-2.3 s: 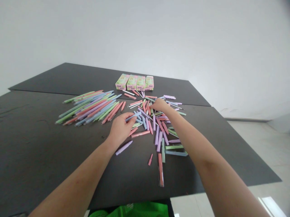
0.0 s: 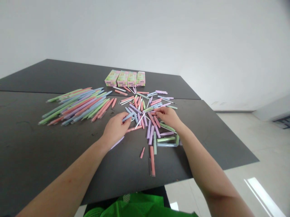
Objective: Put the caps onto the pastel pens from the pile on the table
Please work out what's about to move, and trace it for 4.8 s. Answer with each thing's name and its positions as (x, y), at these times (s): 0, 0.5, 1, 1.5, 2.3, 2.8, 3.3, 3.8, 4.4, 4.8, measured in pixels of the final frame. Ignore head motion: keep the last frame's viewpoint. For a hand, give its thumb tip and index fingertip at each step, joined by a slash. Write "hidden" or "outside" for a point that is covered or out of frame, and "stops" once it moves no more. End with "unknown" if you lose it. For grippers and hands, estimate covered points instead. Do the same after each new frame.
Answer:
blue pen barrel: (128, 116) (131, 119) (131, 119) (131, 119) (135, 121) (130, 118) stops
left hand: (131, 119)/(132, 119) (133, 121)/(134, 122) (133, 121)/(134, 122) (133, 122)/(134, 122) (141, 124)/(143, 121) (138, 121)/(138, 121) (138, 122)/(138, 121) (140, 122)/(140, 122) (137, 121)/(139, 118) (137, 120)/(138, 118)
right hand: (157, 114)/(154, 116) (154, 122)/(151, 120) (154, 117)/(152, 116) (157, 119)/(159, 121) (142, 125)/(142, 126) (150, 124)/(147, 116) (146, 119)/(145, 112) (145, 116)/(145, 112) (144, 118)/(146, 115) (144, 118)/(145, 115)

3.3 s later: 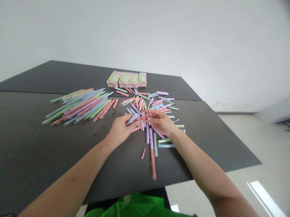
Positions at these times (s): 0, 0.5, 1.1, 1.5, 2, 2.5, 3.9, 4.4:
right hand: (148, 119)/(147, 112) (146, 117)/(147, 112) (145, 119)/(147, 116) (145, 119)/(146, 116) stops

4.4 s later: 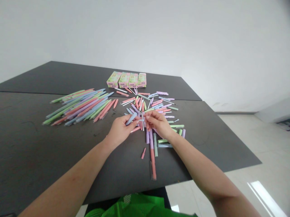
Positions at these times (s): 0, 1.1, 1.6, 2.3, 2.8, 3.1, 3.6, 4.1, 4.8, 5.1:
blue pen barrel: (131, 119) (136, 118) (138, 121) (139, 122) (139, 122) (139, 122) (137, 119) stops
white ink refill: hidden hidden hidden hidden hidden hidden (143, 121) (143, 118) (143, 113) (143, 111)
left hand: (139, 122)/(140, 121) (135, 118)/(138, 120) (135, 120)/(137, 125) (136, 120)/(137, 124) (137, 121)/(138, 126) (137, 121)/(138, 126) (135, 119)/(138, 121) stops
right hand: (146, 117)/(145, 117) (147, 117)/(148, 118) (144, 122)/(146, 121) (144, 122)/(143, 121) (144, 122)/(143, 121) (143, 121)/(143, 121) (151, 114)/(151, 114) (141, 122)/(145, 122) (141, 122)/(145, 124) (143, 119)/(145, 123)

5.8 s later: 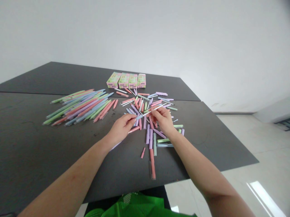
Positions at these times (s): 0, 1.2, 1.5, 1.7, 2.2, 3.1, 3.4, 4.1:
blue pen barrel: (137, 118) (137, 119) (137, 119) (136, 121) (132, 117) (139, 124) (138, 124) (135, 121)
white ink refill: (151, 111) (146, 115) (144, 116) (143, 118) (140, 112) (146, 121) (145, 120) (142, 116)
left hand: (136, 120)/(138, 119) (136, 121)/(138, 121) (137, 122)/(140, 118) (138, 123)/(141, 117) (134, 118)/(137, 114) (139, 126)/(143, 123) (138, 125)/(143, 123) (136, 123)/(140, 120)
right hand: (151, 110)/(150, 112) (148, 113)/(149, 115) (146, 115)/(146, 116) (146, 116)/(145, 116) (154, 108)/(150, 111) (146, 124)/(145, 123) (148, 123)/(146, 123) (157, 116)/(157, 118)

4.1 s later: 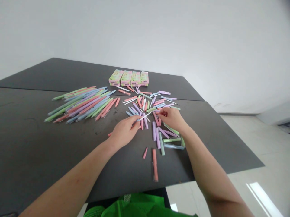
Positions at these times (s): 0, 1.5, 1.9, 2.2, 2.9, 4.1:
right hand: (160, 115)/(160, 118) (158, 116)/(153, 115) (164, 117)/(159, 117) (153, 121)/(151, 121) (158, 114)/(158, 117) (165, 119)/(162, 120)

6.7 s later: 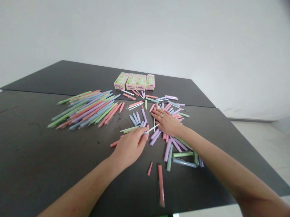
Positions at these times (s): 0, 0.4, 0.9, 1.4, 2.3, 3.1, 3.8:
right hand: (156, 122)/(151, 114) (156, 118)/(153, 120) (136, 109)/(127, 107) (132, 111)/(129, 114) (150, 103)/(149, 103) (168, 117)/(165, 115) (163, 128)/(162, 126)

